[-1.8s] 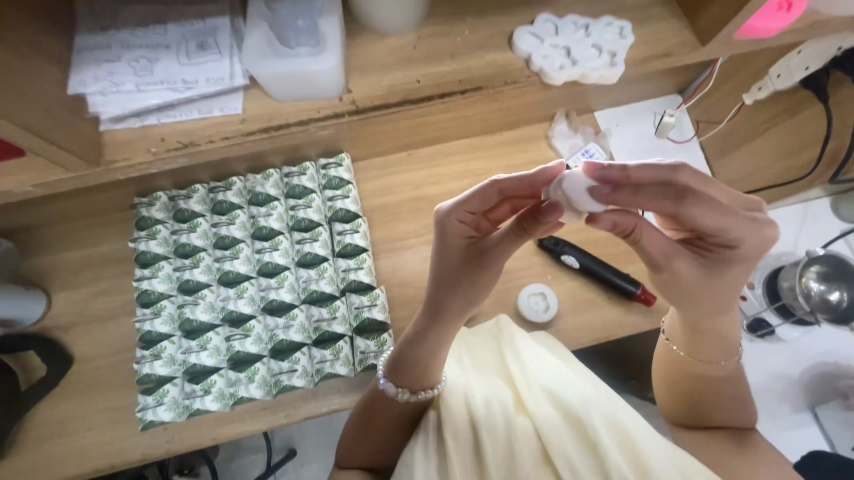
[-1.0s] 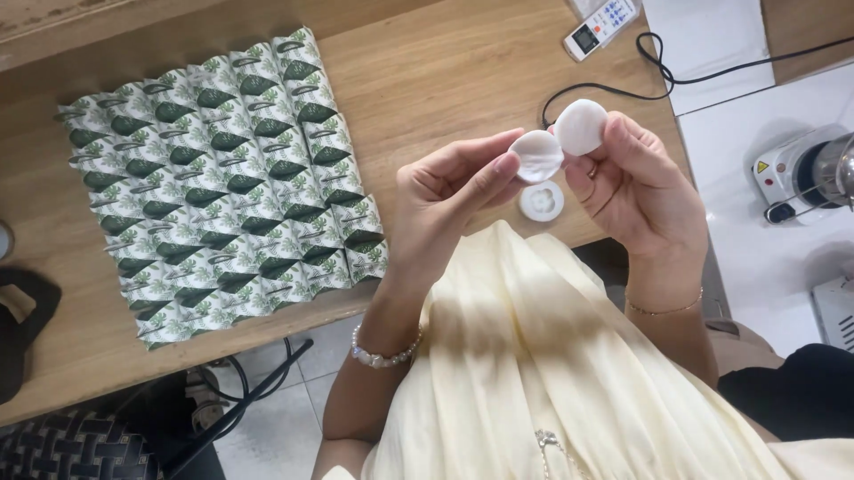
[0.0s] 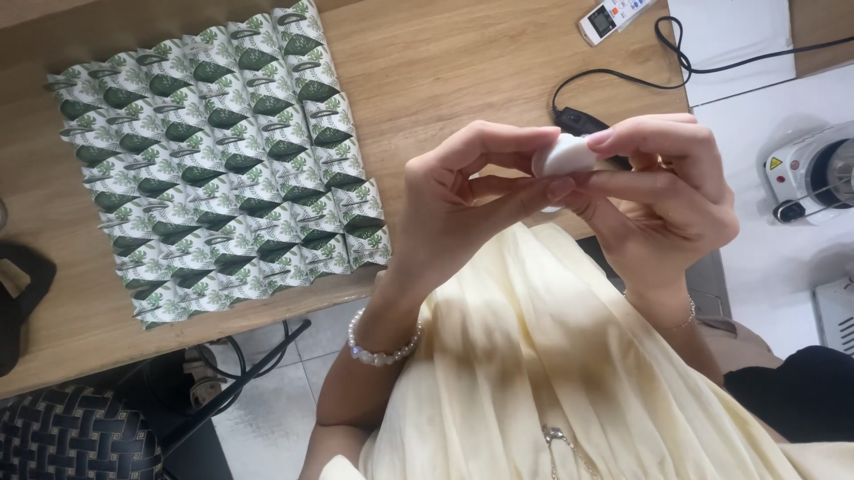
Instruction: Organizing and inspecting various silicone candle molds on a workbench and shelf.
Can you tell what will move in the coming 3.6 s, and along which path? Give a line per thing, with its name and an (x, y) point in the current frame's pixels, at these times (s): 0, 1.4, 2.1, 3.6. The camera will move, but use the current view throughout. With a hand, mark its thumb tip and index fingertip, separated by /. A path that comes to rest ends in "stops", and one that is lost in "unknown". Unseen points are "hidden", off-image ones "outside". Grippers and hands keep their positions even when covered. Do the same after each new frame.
small white round mold base: (548, 161) (589, 190) (575, 146) (555, 158)
small white round mold lid: (571, 156) (609, 180) (593, 145) (568, 158)
left hand: (548, 187)/(549, 134) (589, 220)/(581, 168) (575, 183)/(575, 121) (551, 186)/(560, 125)
right hand: (545, 190)/(584, 177) (616, 210)/(621, 169) (603, 176)/(646, 117) (569, 189)/(591, 156)

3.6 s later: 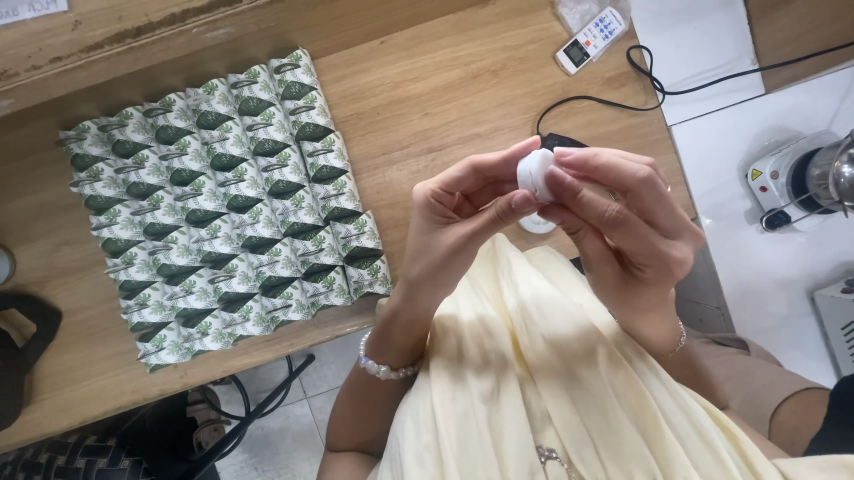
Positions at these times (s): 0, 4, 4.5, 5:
small white round mold lid: (543, 175) (478, 252) stops

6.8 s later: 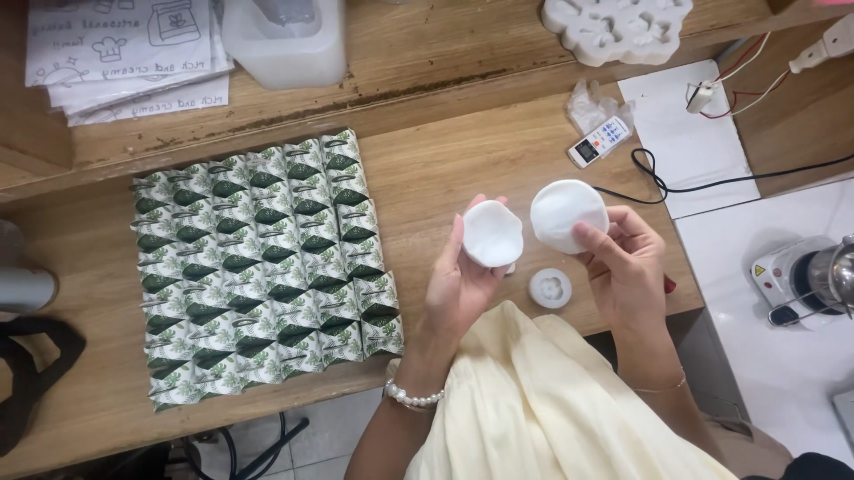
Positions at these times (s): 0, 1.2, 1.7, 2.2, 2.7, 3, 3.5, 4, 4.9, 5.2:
medium white round mold lid: (568, 216) (496, 211) (492, 222) (489, 231) (475, 234) (463, 236) stops
large rough white mold base: hidden hidden hidden hidden hidden hidden hidden (493, 217) (471, 233) (483, 235)
large rough white mold lid: hidden hidden hidden hidden hidden hidden hidden (519, 202) (552, 191) (558, 193)
left hand: (454, 220)/(485, 198) (487, 206)/(495, 199) unknown
right hand: (585, 227)/(587, 215) (678, 205)/(682, 164) unknown

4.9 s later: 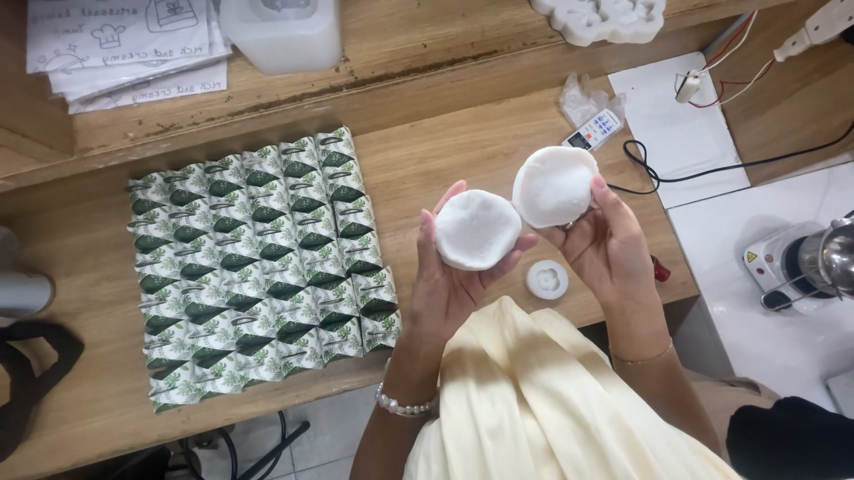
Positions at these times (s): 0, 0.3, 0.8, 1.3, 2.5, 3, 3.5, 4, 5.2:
large rough white mold base: (476, 229) (489, 231) (484, 249) (494, 271) hidden hidden hidden hidden hidden
large rough white mold lid: (555, 187) (561, 189) (501, 236) (518, 283) (515, 225) (506, 235) (552, 336) stops
left hand: (419, 216)/(463, 184) (430, 219)/(470, 181) (453, 232)/(477, 202) (462, 250)/(486, 214) (444, 303)/(428, 286) (453, 293)/(443, 248) unknown
right hand: (605, 178)/(565, 167) (593, 199)/(570, 169) (523, 274)/(500, 217) (516, 293)/(508, 239) (519, 243)/(501, 226) (507, 259)/(492, 227) (493, 193)/(496, 190) (500, 247)/(501, 243) (698, 82)/(638, 8)

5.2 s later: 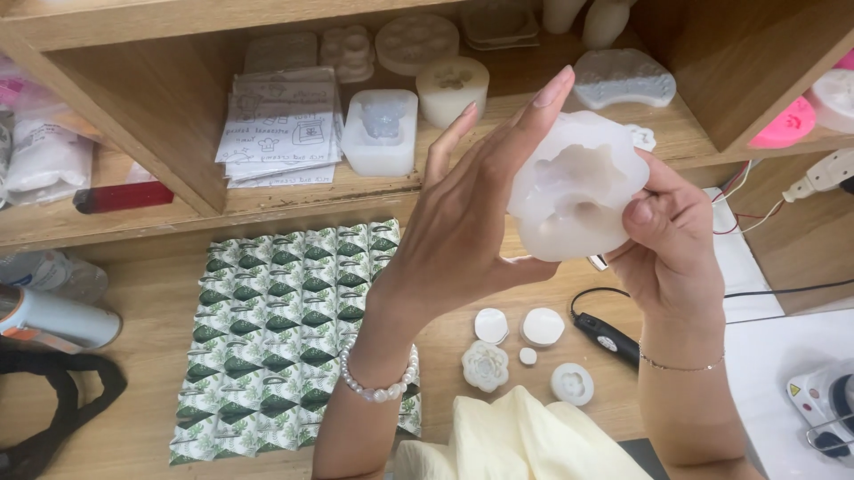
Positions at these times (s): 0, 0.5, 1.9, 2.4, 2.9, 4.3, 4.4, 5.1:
translucent lobed silicone mold: (576, 184) (506, 187) outside outside outside hidden hidden hidden
translucent scalloped oval silicone mold: hidden hidden hidden hidden outside (499, 334) stops
left hand: (564, 266)/(535, 124) (473, 229)/(524, 118) outside outside outside (485, 343)/(483, 321) (486, 342)/(485, 319) (473, 337)/(477, 308)
right hand: (641, 205)/(606, 159) (653, 254)/(632, 192) unknown

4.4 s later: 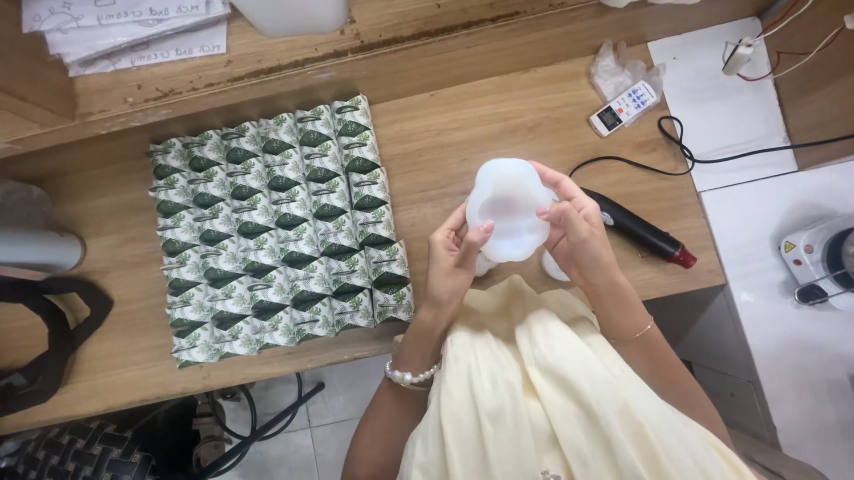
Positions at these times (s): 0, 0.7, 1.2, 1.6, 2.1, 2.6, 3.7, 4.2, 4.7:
translucent scalloped oval silicone mold: (508, 209) (507, 210) (514, 224) (516, 233) (531, 242) (495, 219) (517, 248) (458, 210) (454, 219)
left hand: (489, 223)/(486, 192) (473, 218)/(476, 180) (509, 216)/(491, 196) (504, 230)/(491, 204) (522, 253)/(515, 215) (498, 235)/(478, 220) (530, 258)/(511, 227) (458, 217)/(436, 206) (444, 220)/(423, 210)
right hand: (542, 210)/(529, 166) (549, 215)/(537, 165) (518, 218)/(531, 185) (525, 227)/(529, 197) (539, 228)/(529, 200) (491, 289)/(510, 208) (520, 302)/(523, 259) (569, 289)/(568, 271) (554, 307)/(556, 287)

